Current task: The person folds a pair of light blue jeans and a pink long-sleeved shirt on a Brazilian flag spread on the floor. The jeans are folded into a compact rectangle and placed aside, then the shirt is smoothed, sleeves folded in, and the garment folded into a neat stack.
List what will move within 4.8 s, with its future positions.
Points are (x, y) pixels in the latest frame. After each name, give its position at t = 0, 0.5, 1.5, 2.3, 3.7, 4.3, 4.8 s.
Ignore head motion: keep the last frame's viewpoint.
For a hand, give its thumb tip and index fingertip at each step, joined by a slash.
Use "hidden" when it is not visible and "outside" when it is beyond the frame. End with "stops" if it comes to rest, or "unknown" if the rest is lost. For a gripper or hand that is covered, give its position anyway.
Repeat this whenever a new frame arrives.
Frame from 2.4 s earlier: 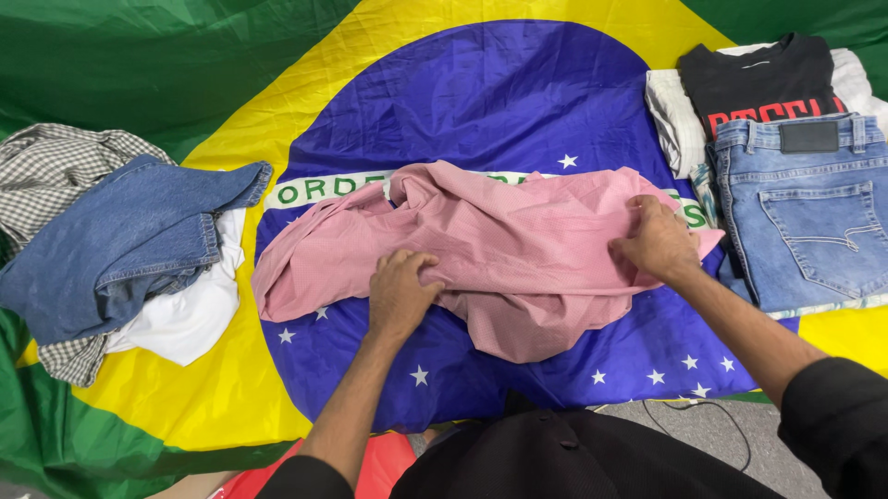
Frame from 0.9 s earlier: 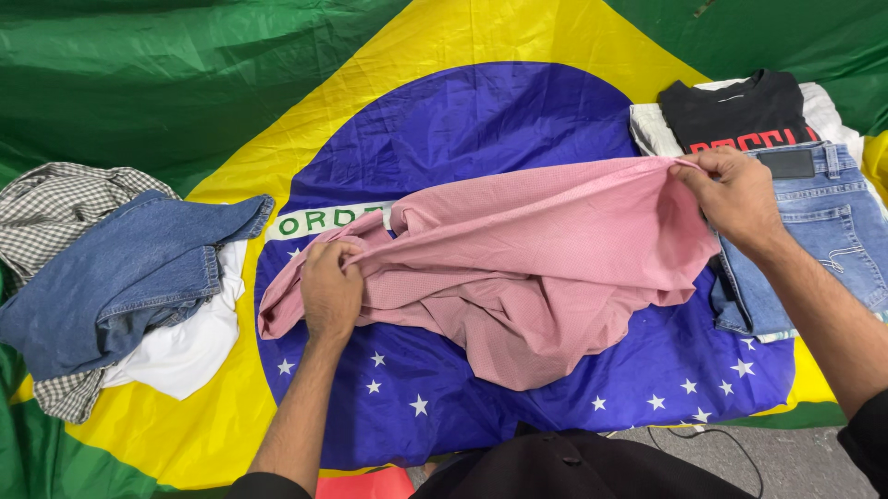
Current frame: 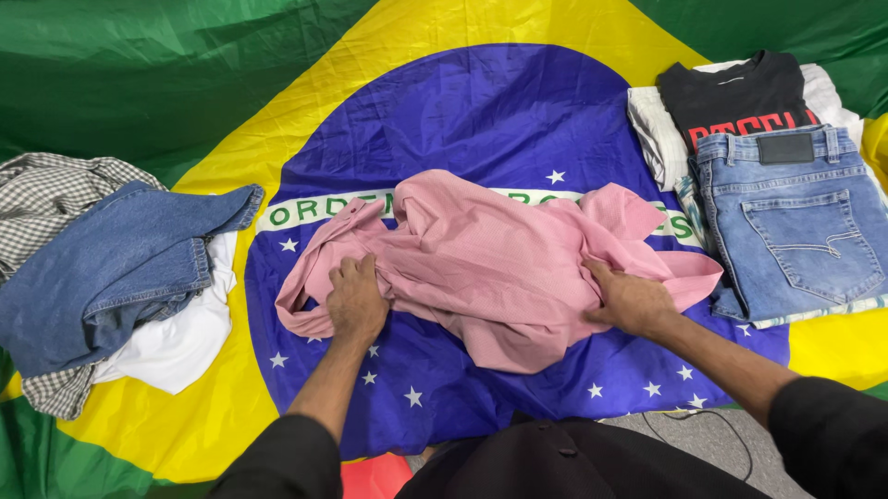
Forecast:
pink long-sleeved shirt: (493, 266) (458, 95) (483, 163) (480, 208) (487, 137) (466, 171) (485, 259)
left hand: (387, 302)/(371, 259) (318, 92)/(286, 69) (273, 143)/(279, 136) (315, 253)/(309, 236) (244, 168)/(273, 160) (209, 268)/(221, 245) (223, 279)/(224, 248)
right hand: (588, 318)/(589, 264) (607, 61)/(624, 30) (671, 100)/(664, 96) (605, 274)/(604, 272) outside (775, 117)/(752, 115) (704, 205)/(677, 222)

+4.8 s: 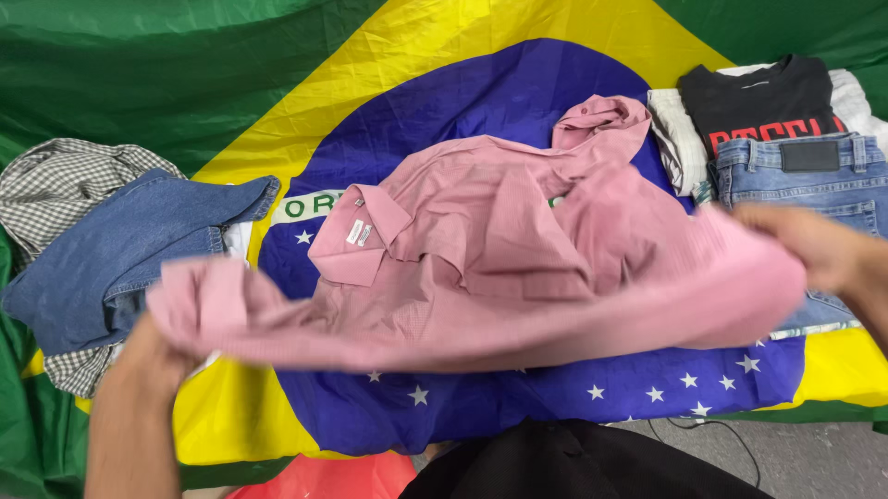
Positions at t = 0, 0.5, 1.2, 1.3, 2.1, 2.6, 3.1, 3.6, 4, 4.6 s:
pink long-sleeved shirt: (499, 263) (513, 201) (507, 203) (506, 202) (486, 192) (495, 190) (479, 200) (470, 208) (469, 213) (471, 197)
left hand: (242, 273)/(244, 243) (338, 237)/(298, 216) (325, 257)/(316, 263) (294, 230)/(293, 230) (408, 283)/(404, 289) (447, 273)/(456, 278) (411, 235)/(435, 231) (278, 266)/(275, 263) (463, 314)/(455, 288) (444, 240)/(449, 251)
right hand: (727, 217)/(698, 233) (666, 156)/(685, 128) (695, 231)/(706, 232) (750, 202)/(761, 203) (589, 254)/(586, 244) (530, 234)/(521, 243) (510, 277)/(496, 280) (561, 236)/(590, 195) (575, 262)/(591, 243) (667, 178)/(678, 181)

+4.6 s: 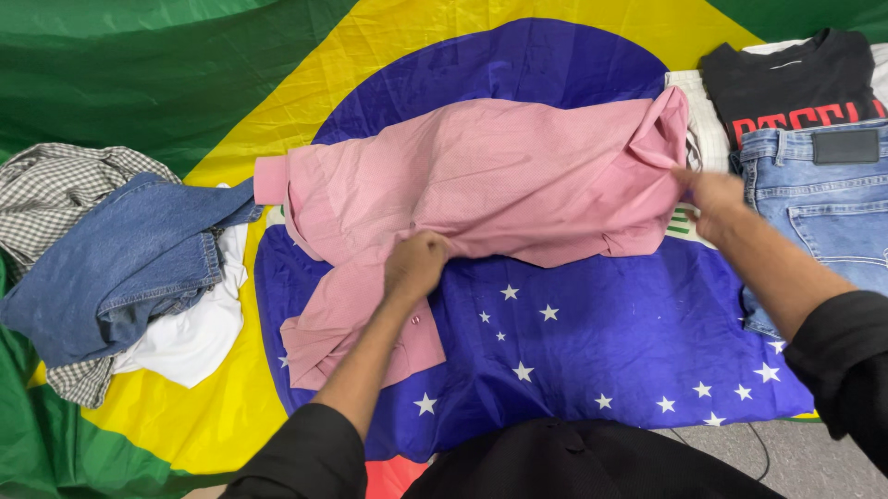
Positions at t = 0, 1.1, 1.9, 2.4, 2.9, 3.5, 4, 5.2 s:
pink long-sleeved shirt: (472, 194) (470, 210) (485, 203) (479, 199) (486, 115) (503, 260) (491, 223) (487, 267)
left hand: (443, 242)/(448, 252) (409, 269)/(411, 242) (243, 290)/(233, 271) (288, 276)/(298, 270) (30, 56)/(63, 25) (216, 382)/(201, 372) (296, 157)/(250, 122) (291, 316)/(278, 336)
right hand: (677, 174)/(688, 177) (661, 154)/(654, 139) (837, 178)/(837, 182) (747, 206)/(731, 204) outside (755, 350)/(748, 345) (729, 167)/(730, 177) (707, 312)/(726, 315)

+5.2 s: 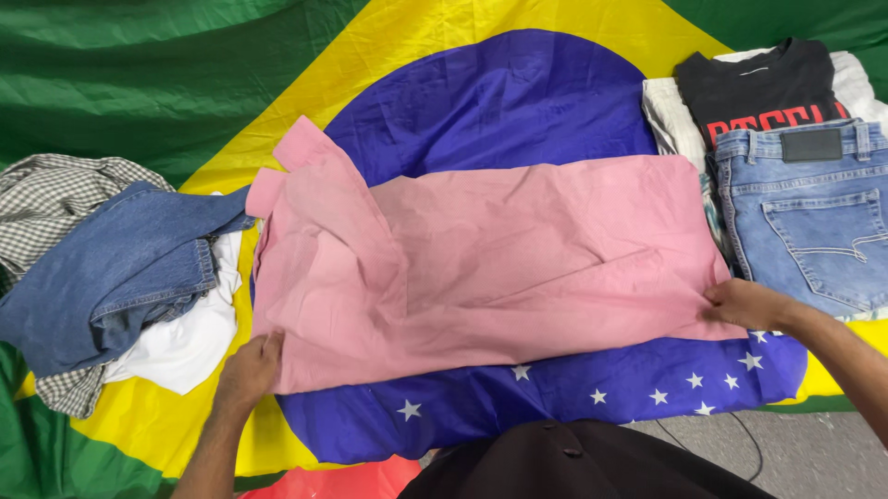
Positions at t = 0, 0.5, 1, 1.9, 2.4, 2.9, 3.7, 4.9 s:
pink long-sleeved shirt: (479, 270) (486, 273) (477, 257) (486, 265) (490, 260) (493, 254) (473, 260) (488, 281)
left hand: (282, 327)/(270, 348) (311, 271)/(312, 279) (311, 314)/(297, 311) (458, 318)/(458, 292) (452, 281)/(424, 282) (439, 262)/(431, 246) (307, 358)/(313, 362) (333, 258)/(315, 247)
right hand: (697, 307)/(715, 309) (632, 274)/(641, 263) (662, 267)/(675, 267) (650, 283)/(665, 259) (682, 248)/(690, 258) (698, 309)/(709, 295) (706, 291)/(698, 291) (652, 255)/(656, 230)

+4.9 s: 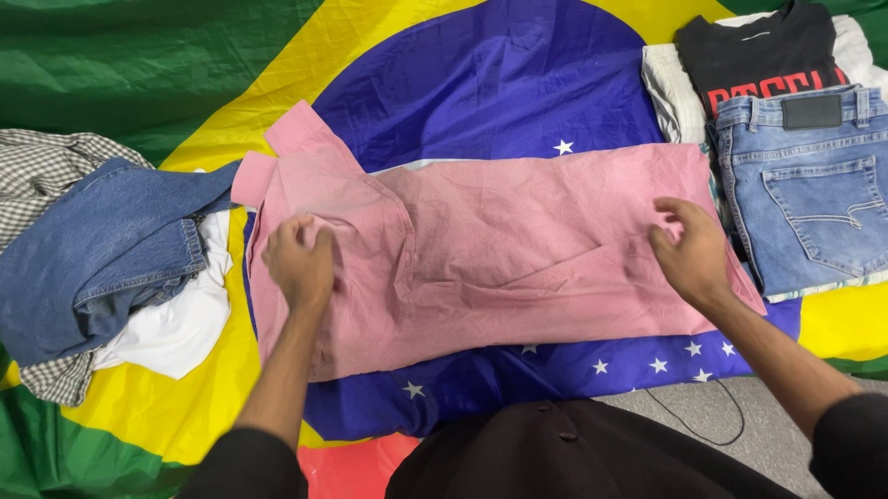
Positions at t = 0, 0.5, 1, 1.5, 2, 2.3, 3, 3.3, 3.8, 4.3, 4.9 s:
pink long-sleeved shirt: (486, 256) (487, 258) (492, 267) (491, 261) (475, 293) (481, 296) (465, 223) (465, 199) (473, 253) (481, 270) (475, 267)
left hand: (324, 234)/(304, 222) (325, 158)/(330, 158) (419, 225)/(423, 221) (351, 215)/(355, 203) (376, 220)/(367, 217) (348, 217)/(310, 207) (145, 106)/(171, 100) (68, 43)/(102, 22) (203, 363)/(204, 353) (325, 203)/(305, 211) (246, 232)/(247, 239)
right hand: (655, 229)/(660, 203) (589, 179)/(580, 166) (592, 169)/(592, 140) (609, 197)/(619, 186) (598, 215)/(601, 210) (600, 229)/(618, 226) (676, 122)/(672, 132) (652, 62)/(660, 71) (669, 238)/(681, 241) (651, 194)/(668, 203) (694, 211)/(694, 233)

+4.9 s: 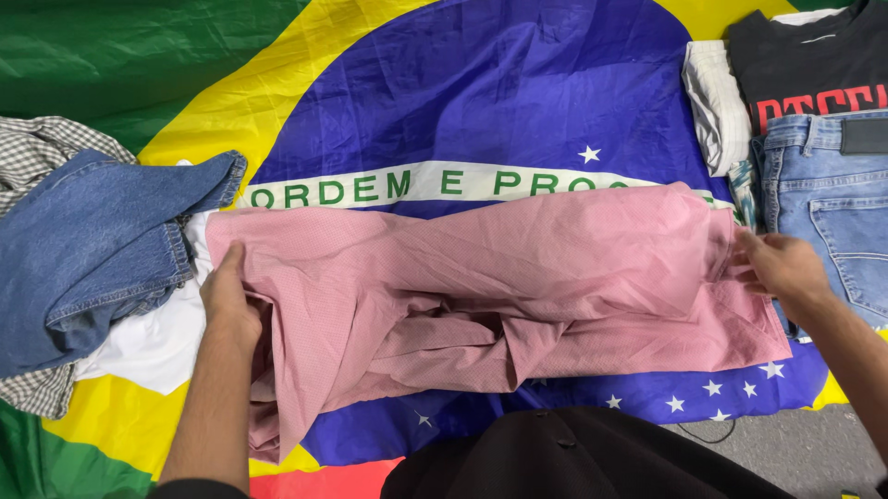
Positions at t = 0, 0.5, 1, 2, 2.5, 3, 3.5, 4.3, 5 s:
pink long-sleeved shirt: (493, 288) (492, 288) (505, 291) (495, 291) (499, 294) (507, 295) (499, 237) (495, 270) (506, 263)
left hand: (237, 245)/(238, 249) (261, 251)/(258, 256) (296, 316)/(287, 341) (317, 397)/(299, 406) (274, 353)/(282, 351) (282, 304)/(269, 214) (204, 105)/(229, 100) (302, 351)/(295, 349) (299, 195)/(298, 209)
right hand: (733, 235)/(727, 256) (721, 258)/(714, 252) (701, 329)/(707, 348) (689, 340)/(701, 327) (709, 319)/(713, 320) (760, 211)/(754, 211) (786, 24)/(768, 41) (761, 232)/(766, 223) (686, 178)/(685, 192)

